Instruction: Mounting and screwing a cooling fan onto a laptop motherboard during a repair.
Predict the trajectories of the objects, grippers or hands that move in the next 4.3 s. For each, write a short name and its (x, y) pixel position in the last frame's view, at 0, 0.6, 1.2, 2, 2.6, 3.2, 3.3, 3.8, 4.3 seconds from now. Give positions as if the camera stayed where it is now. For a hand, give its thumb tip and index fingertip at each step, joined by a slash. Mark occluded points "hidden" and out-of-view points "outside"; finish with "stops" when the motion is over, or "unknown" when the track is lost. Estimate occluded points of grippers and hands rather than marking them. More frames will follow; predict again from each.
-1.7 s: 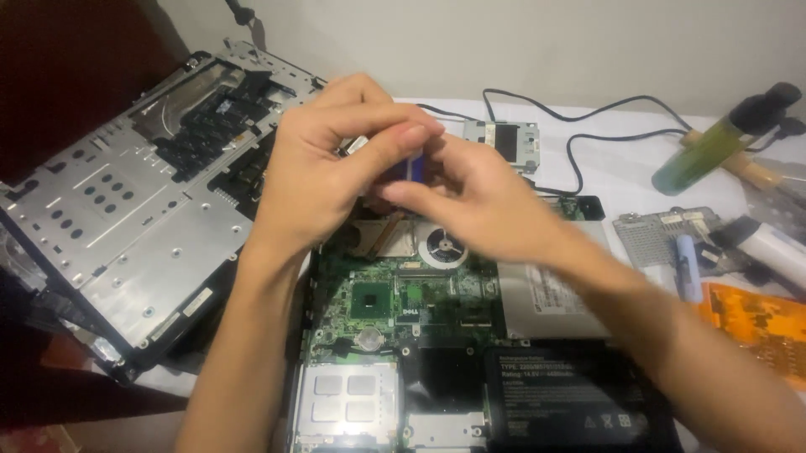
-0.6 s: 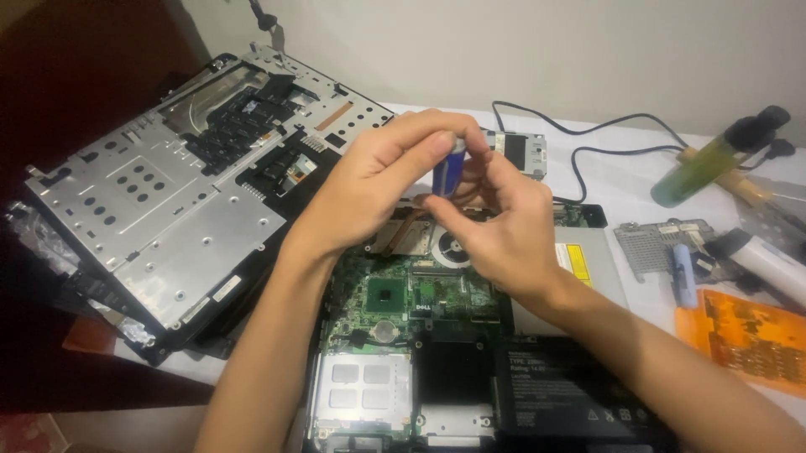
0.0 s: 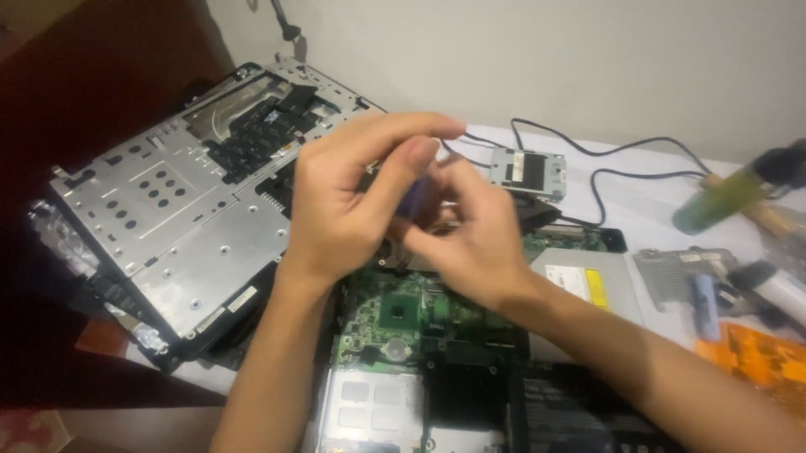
blue-handled screwdriver: (414, 201) (383, 196) (378, 194) (377, 195) (379, 200) (379, 189) (388, 186) (399, 200) (378, 200)
left hand: (426, 143)/(454, 130) (405, 118)/(404, 147) (394, 112)/(391, 153) (395, 115)/(388, 158) (412, 130)/(401, 157) (391, 137)/(397, 132) (391, 144)/(407, 126) (405, 158)/(426, 153) (394, 151)/(404, 136)
right hand: (390, 220)/(421, 210) (366, 213)/(391, 199) (369, 212)/(393, 201) (374, 212)/(391, 199) (372, 216)/(378, 206) (364, 207)/(365, 162) (380, 206)/(363, 177) (389, 219)/(368, 197) (351, 218)/(365, 176)

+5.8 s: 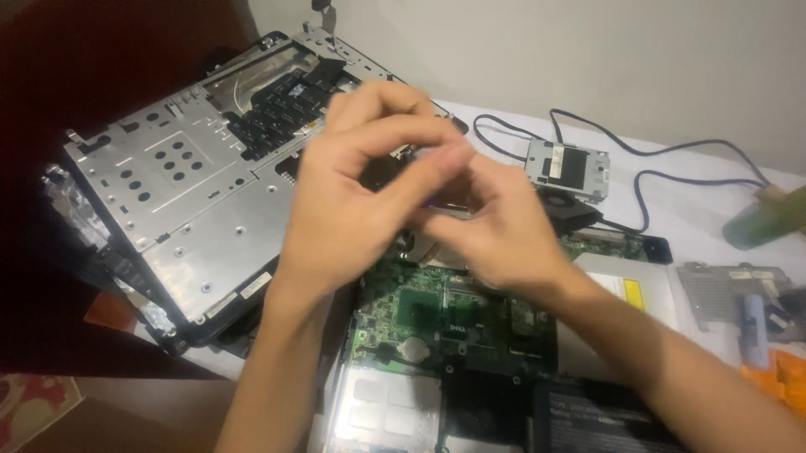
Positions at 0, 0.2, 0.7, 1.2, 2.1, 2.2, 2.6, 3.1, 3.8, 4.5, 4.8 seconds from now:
blue-handled screwdriver: (417, 210) (414, 178) (423, 183) (425, 189) (446, 189) (435, 195) (409, 139) (414, 140) (429, 132) (422, 165) (425, 155)
left hand: (460, 154)/(464, 145) (426, 130)/(450, 110) (427, 135)/(459, 120) (449, 138)/(460, 131) (474, 126)/(494, 134) (470, 135)/(495, 136) (451, 123)/(425, 85) (451, 118)/(433, 89) (467, 107)/(435, 85) (445, 138)/(442, 107) (440, 132)/(440, 98)
right hand: (403, 212)/(399, 177) (400, 207)/(385, 145) (409, 207)/(395, 167) (404, 206)/(403, 147) (399, 223)/(429, 158) (400, 232)/(412, 177) (399, 194)/(390, 165) (401, 190)/(393, 165) (434, 185)/(406, 159) (412, 185)/(420, 167) (427, 174)/(406, 160)

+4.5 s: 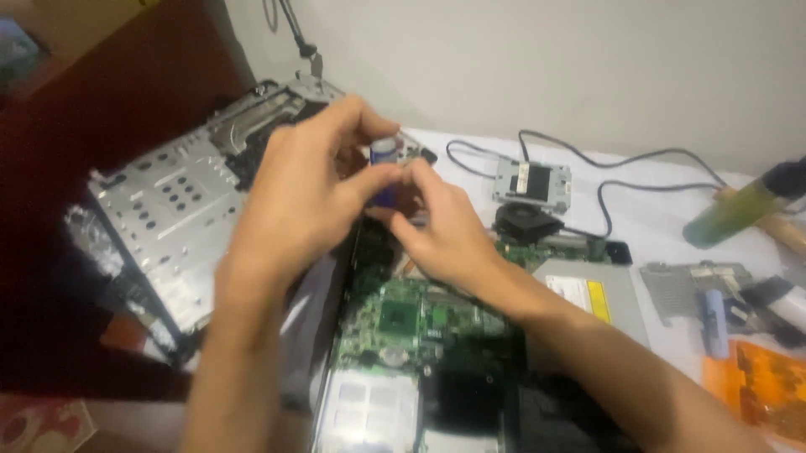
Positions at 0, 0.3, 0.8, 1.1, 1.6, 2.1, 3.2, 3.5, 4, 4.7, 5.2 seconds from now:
blue-handled screwdriver: (384, 189) (386, 181) (398, 195) (385, 189) (384, 216) (382, 195) (379, 204) (389, 213) (381, 203) (381, 210) (388, 225)
left hand: (397, 166)/(394, 142) (392, 163)/(393, 135) (434, 138)/(369, 154) (424, 153)/(392, 165) (419, 121)/(373, 140) (418, 176)/(382, 179) (391, 195)/(354, 205) (408, 219)/(370, 204) (368, 208)/(376, 200) (397, 212)/(375, 201) (354, 205)/(349, 182)
right hand: (381, 206)/(386, 191) (390, 197)/(373, 186) (373, 206)/(388, 188) (363, 206)/(396, 182) (365, 203)/(372, 183) (372, 206)/(363, 189) (349, 217)/(369, 195) (402, 221)/(404, 206) (489, 220)/(481, 212) (494, 219)/(488, 213) (496, 219)/(490, 212)

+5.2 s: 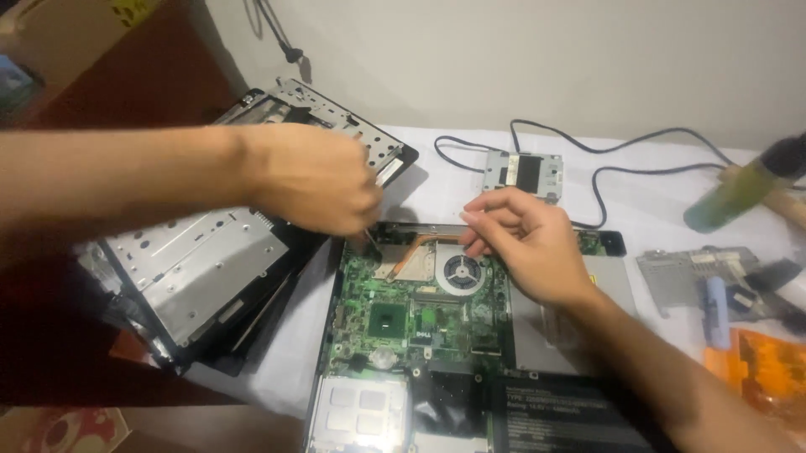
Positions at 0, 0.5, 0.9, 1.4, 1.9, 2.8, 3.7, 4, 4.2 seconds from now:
left hand: (330, 214)/(324, 192) (373, 207)/(351, 209) (361, 205)/(343, 212) (375, 210)/(349, 193) (312, 213)/(321, 204) (349, 205)/(336, 194) (334, 202)/(323, 199) (353, 249)/(313, 249) (354, 226)/(319, 225)

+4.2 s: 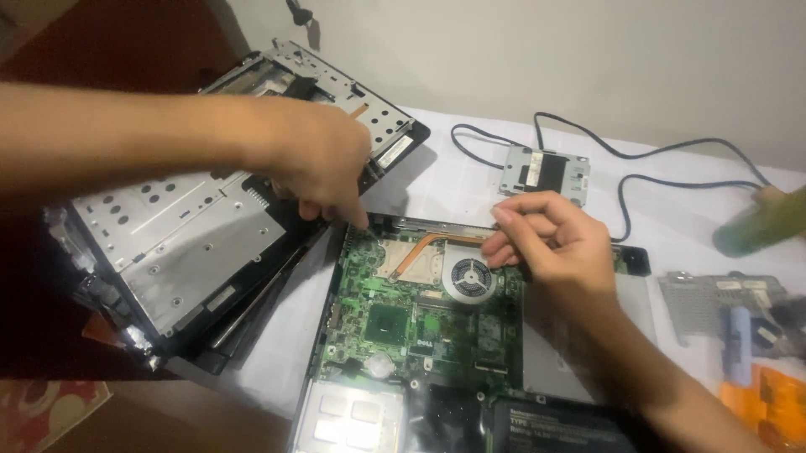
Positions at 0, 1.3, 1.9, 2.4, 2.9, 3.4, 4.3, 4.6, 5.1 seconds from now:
blue-handled screwdriver: (368, 229) (368, 217) (363, 219) (377, 230) (369, 229) (373, 223) (377, 227) (366, 211) (346, 185)
left hand: (362, 224)/(323, 219) (375, 212)/(331, 210) (361, 233)/(336, 170) (371, 202)/(353, 204) (371, 236)/(298, 178) (368, 190)/(347, 190) (374, 200)/(367, 194) (334, 212)/(354, 190) (363, 205)/(361, 217)

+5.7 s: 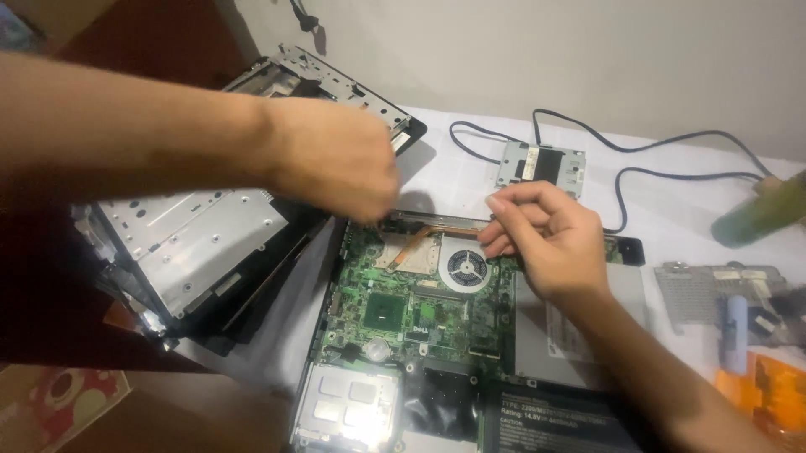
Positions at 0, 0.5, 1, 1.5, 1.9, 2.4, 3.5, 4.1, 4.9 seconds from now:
blue-handled screwdriver: (355, 192) (365, 203) (368, 215) (366, 214) (363, 211) (362, 207) hidden (367, 218) (366, 225)
left hand: (354, 182)/(332, 174) (360, 190)/(335, 194) (344, 219)/(334, 189) (358, 201)/(331, 181) (341, 188)/(314, 177) (358, 195)/(320, 193) (358, 228)/(318, 192) (356, 210)/(336, 200) (363, 216)/(332, 213)

